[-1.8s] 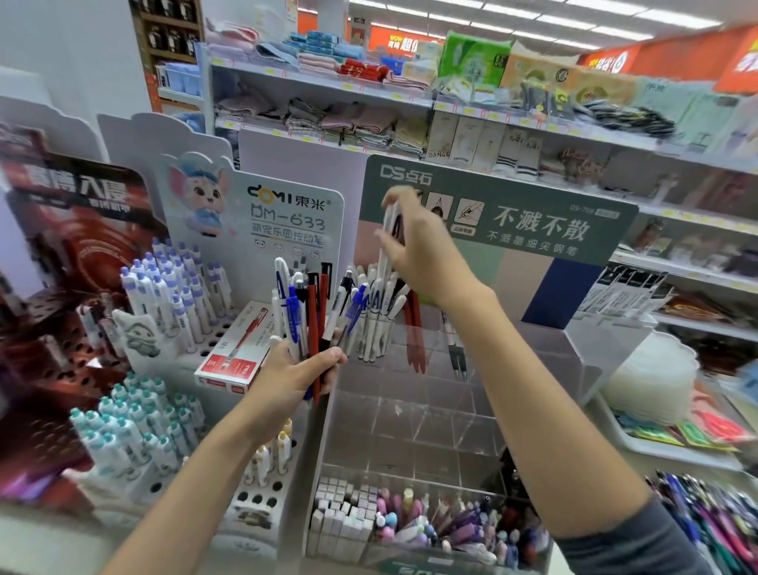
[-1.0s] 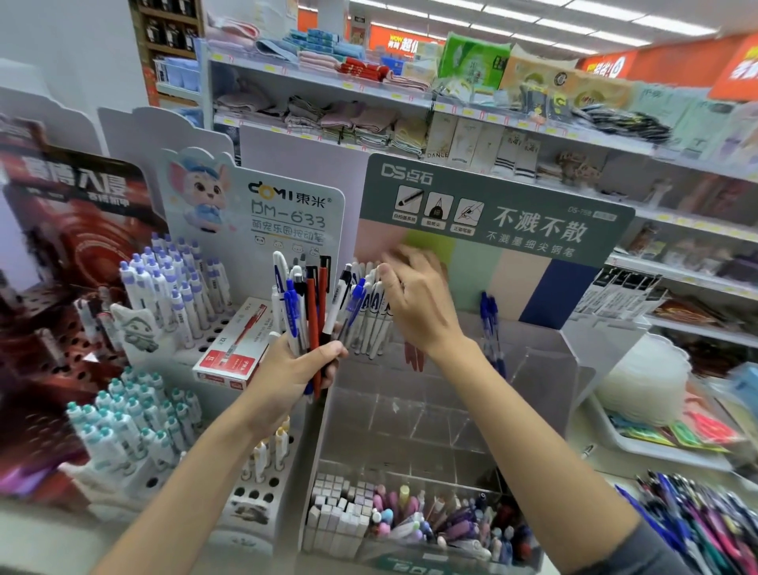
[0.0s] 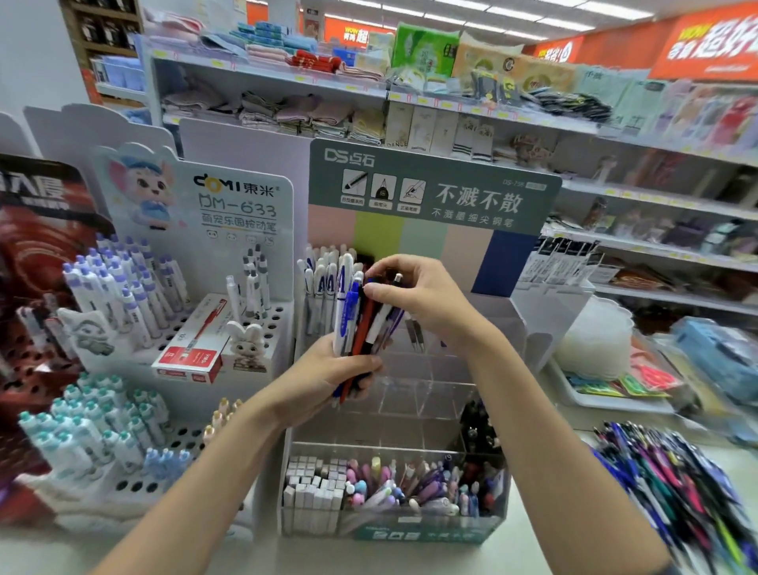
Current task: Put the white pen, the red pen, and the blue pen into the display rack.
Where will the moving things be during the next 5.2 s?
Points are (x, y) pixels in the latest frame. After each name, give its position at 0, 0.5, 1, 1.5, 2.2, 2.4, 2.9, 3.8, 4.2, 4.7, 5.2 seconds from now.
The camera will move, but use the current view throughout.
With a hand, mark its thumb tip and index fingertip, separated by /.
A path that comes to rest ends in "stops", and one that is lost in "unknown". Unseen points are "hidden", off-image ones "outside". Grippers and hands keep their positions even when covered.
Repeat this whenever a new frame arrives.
red pens: (361, 332) (393, 310) (374, 299) (367, 293) (398, 259) (426, 234) (385, 282) hidden hidden (388, 305) (388, 305)
blue pens: (385, 332) (418, 314) (399, 315) (393, 307) (390, 323) (352, 312) (343, 295) (371, 292) (384, 289) (397, 283) (452, 268)
black-and-white pens: (375, 326) (408, 314) (389, 308) (383, 305) (379, 320) (341, 306) (325, 301) (349, 316) (354, 315) (358, 296) (362, 277)
white pens with blue labels: (343, 302) (354, 297) (335, 298) (313, 298) (335, 306) (296, 306) (275, 300) (332, 299) (339, 295) (319, 287) (336, 274)
left hand: (384, 364)/(387, 353) (396, 349)/(407, 348) (379, 341)/(385, 342) (366, 335)/(374, 326) (371, 347)/(382, 344) (339, 341)/(352, 343) (332, 335)/(335, 315) (368, 338)/(381, 334) (380, 341)/(388, 333) (366, 329)/(373, 310) (378, 303)/(386, 305)
right hand: (365, 289)/(365, 279) (404, 269)/(405, 254) (384, 257)/(384, 243) (388, 253)/(385, 232) (419, 231)/(420, 209) (454, 201)/(464, 175) (387, 249)/(387, 216) (366, 275)/(362, 251) (374, 278)/(380, 262) (389, 272)/(390, 265) (438, 233)/(434, 231)

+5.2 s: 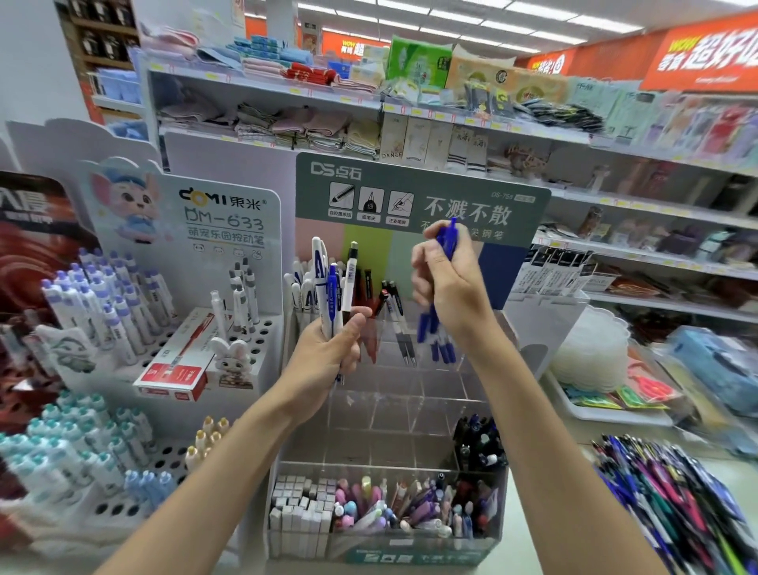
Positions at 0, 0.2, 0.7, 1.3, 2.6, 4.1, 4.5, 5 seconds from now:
blue pens: (438, 282) (403, 291) (430, 285) (469, 307) (446, 318) (436, 330) stops
black-and-white pens: (348, 290) (345, 296) (334, 310) (414, 328) (376, 331) (344, 340) (343, 340) (303, 363)
white pens with blue labels: (321, 288) (342, 285) (319, 295) (394, 305) (361, 325) (309, 338) (240, 359) (250, 375)
left hand: (364, 318)/(373, 319) (379, 309)/(370, 326) (367, 318)/(365, 350) (453, 354)/(461, 353) (410, 347)/(390, 359) (326, 367)/(351, 374) (235, 375)/(266, 396) (252, 379)/(267, 394)
right hand: (424, 246)/(419, 245) (352, 291)/(364, 289) (431, 241)/(430, 252) (451, 271)/(454, 278) (431, 322)/(435, 276) (333, 329)/(349, 284) (342, 334)/(347, 311) (296, 369)/(294, 352)

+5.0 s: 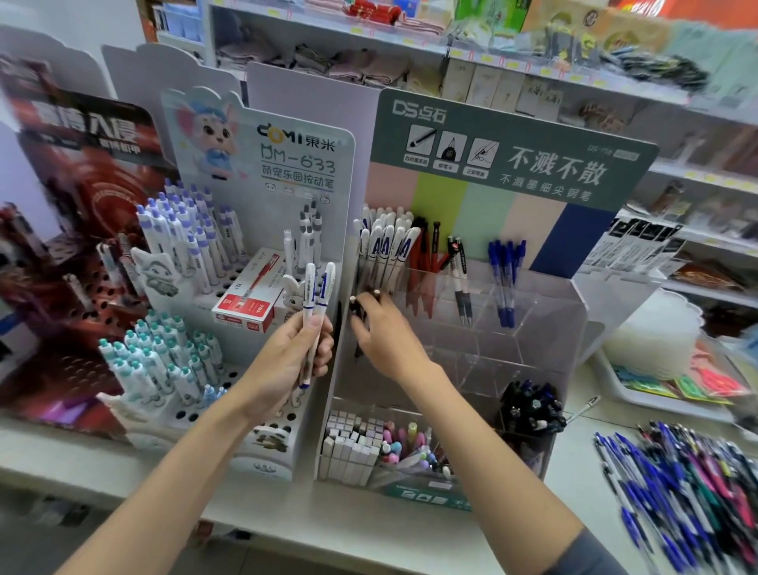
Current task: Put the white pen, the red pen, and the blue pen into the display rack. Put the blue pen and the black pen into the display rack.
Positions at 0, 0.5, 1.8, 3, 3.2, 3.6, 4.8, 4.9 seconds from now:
black-and-white pens: (361, 311) (504, 229) hidden (460, 281) (460, 281) (460, 281) hidden hidden
white pens with blue labels: (315, 314) (353, 296) (417, 266) (354, 342) (354, 342) (354, 342) hidden hidden
left hand: (323, 316)/(334, 333) (359, 296)/(372, 312) (340, 297)/(350, 287) (349, 280)/(365, 280) (351, 279)/(367, 278) (391, 287)/(407, 289) (643, 545)/(612, 512) (637, 548)/(607, 507)
right hand: (356, 314)/(355, 298) (533, 208)/(541, 185) (425, 238)/(435, 215) (459, 238)/(454, 226) (456, 209)/(452, 200) (505, 244)/(499, 233) (751, 513)/(732, 498) (749, 509)/(730, 498)

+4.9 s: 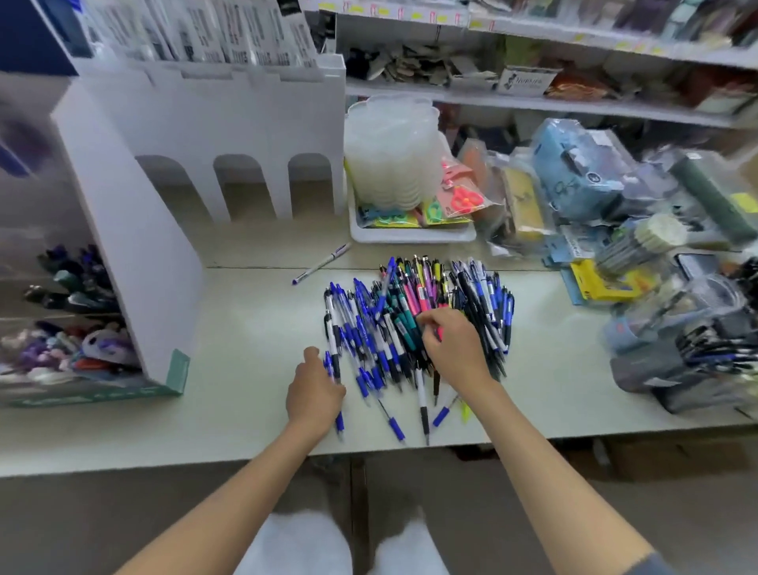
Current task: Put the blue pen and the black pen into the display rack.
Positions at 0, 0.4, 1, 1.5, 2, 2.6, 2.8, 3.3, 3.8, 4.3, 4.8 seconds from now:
bunch of blue pens: (355, 338) (354, 341) (341, 332) (349, 322) (355, 332) (322, 323) (320, 315) (326, 290) (293, 211) (301, 232) (272, 304)
black-and-white pens: (330, 336) (330, 336) (316, 297) (327, 285) (339, 290) (325, 286) (321, 271) (338, 243) (278, 192) (305, 219) (194, 191)
left hand: (335, 386)/(316, 355) (381, 403)/(323, 371) (343, 340)/(298, 329) (376, 312)/(310, 306) (371, 319)/(331, 307) (336, 303)/(328, 303) (335, 294)/(326, 296) (362, 281)/(352, 274) (306, 200)/(296, 195) (332, 236)/(336, 245) (312, 312)/(314, 313)
right hand: (428, 326)/(418, 319) (436, 334)/(423, 328) (438, 314)/(424, 310) (431, 300)/(416, 297) (431, 306)/(416, 304) (400, 307)/(386, 305) (383, 298)/(371, 292) (342, 210)/(338, 193) (373, 220)/(352, 228) (361, 206)/(339, 217) (241, 271)/(229, 242)

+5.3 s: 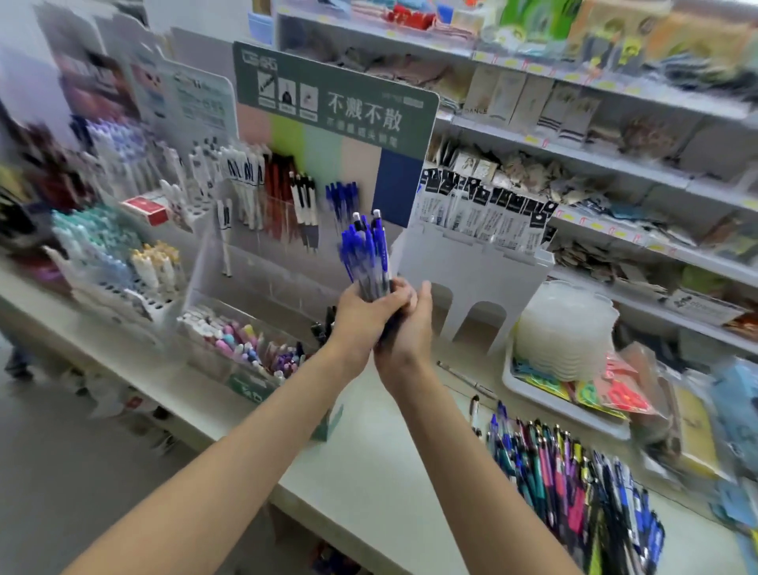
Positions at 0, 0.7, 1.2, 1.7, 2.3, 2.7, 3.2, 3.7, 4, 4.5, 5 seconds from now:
bunch of blue pens: (368, 273) (254, 223) (256, 218) (251, 207) (252, 203) (280, 194) (288, 195) (290, 201) (290, 205) (284, 210) (282, 207)
black-and-white pens: (379, 255) (203, 189) (202, 183) (259, 136) (255, 178) hidden hidden hidden hidden hidden hidden
left hand: (403, 294)/(403, 289) (241, 249)/(268, 252) (256, 235)/(262, 236) (254, 221)/(264, 219) (254, 218)/(265, 214) (288, 207)/(300, 211) (297, 202)/(306, 208) (293, 203)/(309, 217) (298, 208)/(321, 215) (294, 213)/(308, 220) (288, 210)/(307, 221)
right hand: (419, 288)/(375, 281) (275, 204)/(268, 161) (268, 201)/(281, 185) (324, 149)/(332, 121) (303, 186)/(310, 172) (288, 175)/(303, 145) (363, 183)/(377, 156) (313, 184)/(338, 144) (329, 170)/(344, 153) (368, 170)/(393, 146) (342, 191)/(351, 184)

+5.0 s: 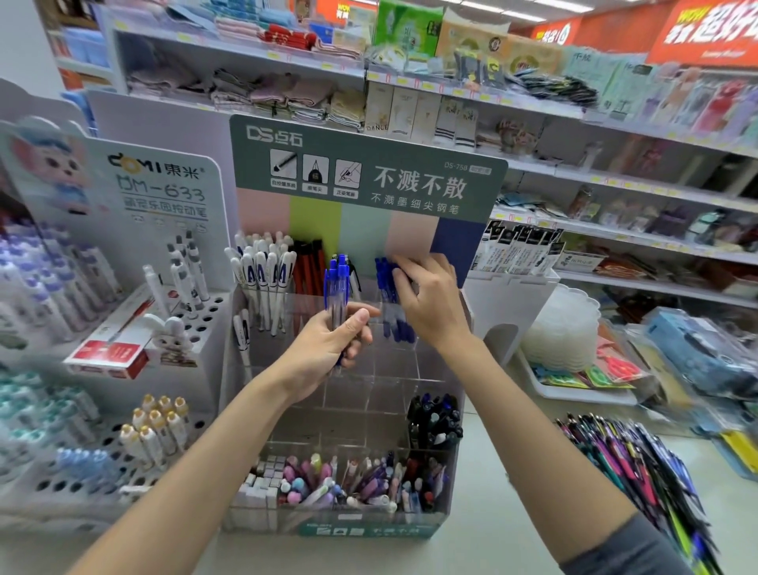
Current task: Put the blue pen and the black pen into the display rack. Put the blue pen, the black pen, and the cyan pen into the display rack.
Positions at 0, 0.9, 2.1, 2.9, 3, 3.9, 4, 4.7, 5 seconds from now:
bunch of blue pens: (338, 306) (407, 278) (397, 293) (398, 298) (398, 298) (398, 298) (398, 298) hidden hidden
single blue pen: (528, 488) (528, 488) (528, 488) (528, 488) (528, 488) (545, 507) (545, 504) (553, 477) (552, 476)
left hand: (366, 314)/(379, 316) (419, 312)/(419, 319) (386, 290)/(380, 266) (379, 289)/(379, 259) (380, 289)/(377, 261) (536, 490)/(513, 487) (552, 483)/(518, 478) (583, 481)/(530, 466) (586, 479)/(531, 466)
right hand: (401, 269)/(398, 257) (396, 254)/(407, 225) (414, 267)/(413, 239) (423, 281)/(419, 235) (431, 282)/(437, 228) (635, 466)/(617, 457) (633, 464)/(618, 458) (631, 458)/(617, 454) (626, 461)/(615, 460)

